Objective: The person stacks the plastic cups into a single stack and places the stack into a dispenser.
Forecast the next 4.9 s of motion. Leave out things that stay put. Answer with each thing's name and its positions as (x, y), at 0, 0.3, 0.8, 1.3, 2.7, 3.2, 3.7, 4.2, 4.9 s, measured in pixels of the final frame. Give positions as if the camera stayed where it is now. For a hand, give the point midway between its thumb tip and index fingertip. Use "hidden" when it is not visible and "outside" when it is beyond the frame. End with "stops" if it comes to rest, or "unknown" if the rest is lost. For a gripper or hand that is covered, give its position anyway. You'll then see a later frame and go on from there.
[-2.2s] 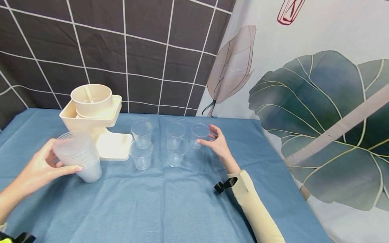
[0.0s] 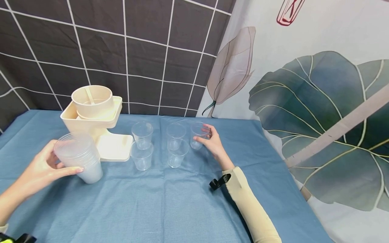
clear plastic cup: (198, 135) (198, 134) (198, 132) (199, 126) (178, 114) (166, 113) (151, 110) (141, 112) (128, 110)
right hand: (201, 131) (201, 130) (201, 127) (202, 123) (182, 113) (170, 111) (156, 109) (145, 109) (132, 107)

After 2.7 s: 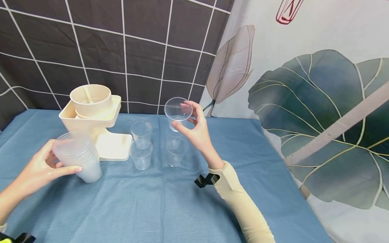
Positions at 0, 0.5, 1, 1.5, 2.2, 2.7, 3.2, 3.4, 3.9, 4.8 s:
clear plastic cup: (177, 113) (165, 112) (150, 110) (140, 111) (127, 109) (118, 109) (105, 108) (100, 109) (89, 113) (74, 125)
right hand: (181, 112) (169, 110) (154, 108) (144, 109) (131, 107) (122, 106) (109, 106) (105, 108) (95, 111) (80, 123)

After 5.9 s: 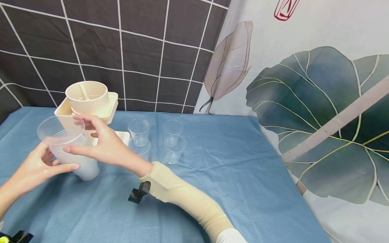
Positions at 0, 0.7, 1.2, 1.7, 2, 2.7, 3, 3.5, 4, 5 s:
clear plastic cup: (65, 136) (66, 142) (68, 144) (71, 147) (71, 149) (72, 149) (72, 149) (72, 149) (72, 149) hidden
right hand: (71, 132) (71, 136) (73, 138) (72, 137) (72, 137) (73, 139) (78, 140) (92, 142) (116, 143) (146, 134)

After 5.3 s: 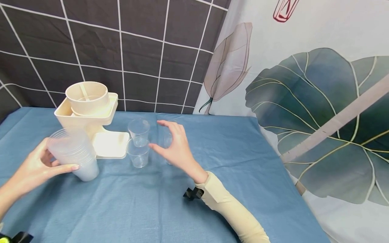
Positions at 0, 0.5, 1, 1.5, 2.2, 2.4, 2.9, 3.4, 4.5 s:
right hand: (155, 134) (169, 135) (180, 136) (183, 139) (181, 143) (178, 145) (176, 146) (177, 146) (173, 144)

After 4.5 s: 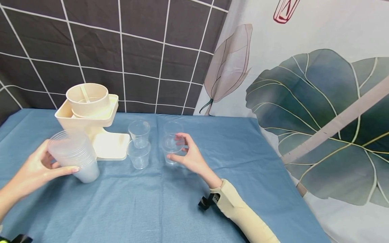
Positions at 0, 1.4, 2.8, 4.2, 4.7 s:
clear plastic cup: (172, 148) (149, 136) (113, 129) (71, 122) (68, 124)
right hand: (174, 145) (153, 132) (116, 126) (77, 120) (72, 121)

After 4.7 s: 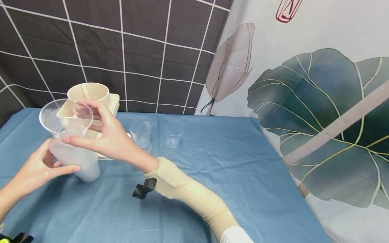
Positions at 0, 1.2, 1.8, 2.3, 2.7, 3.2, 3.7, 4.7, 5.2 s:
clear plastic cup: (69, 124) (64, 135) (67, 141) (68, 144) (69, 146) (71, 149) stops
right hand: (73, 121) (68, 130) (69, 136) (70, 138) (71, 138) (73, 138) (73, 138) (85, 139) (107, 135)

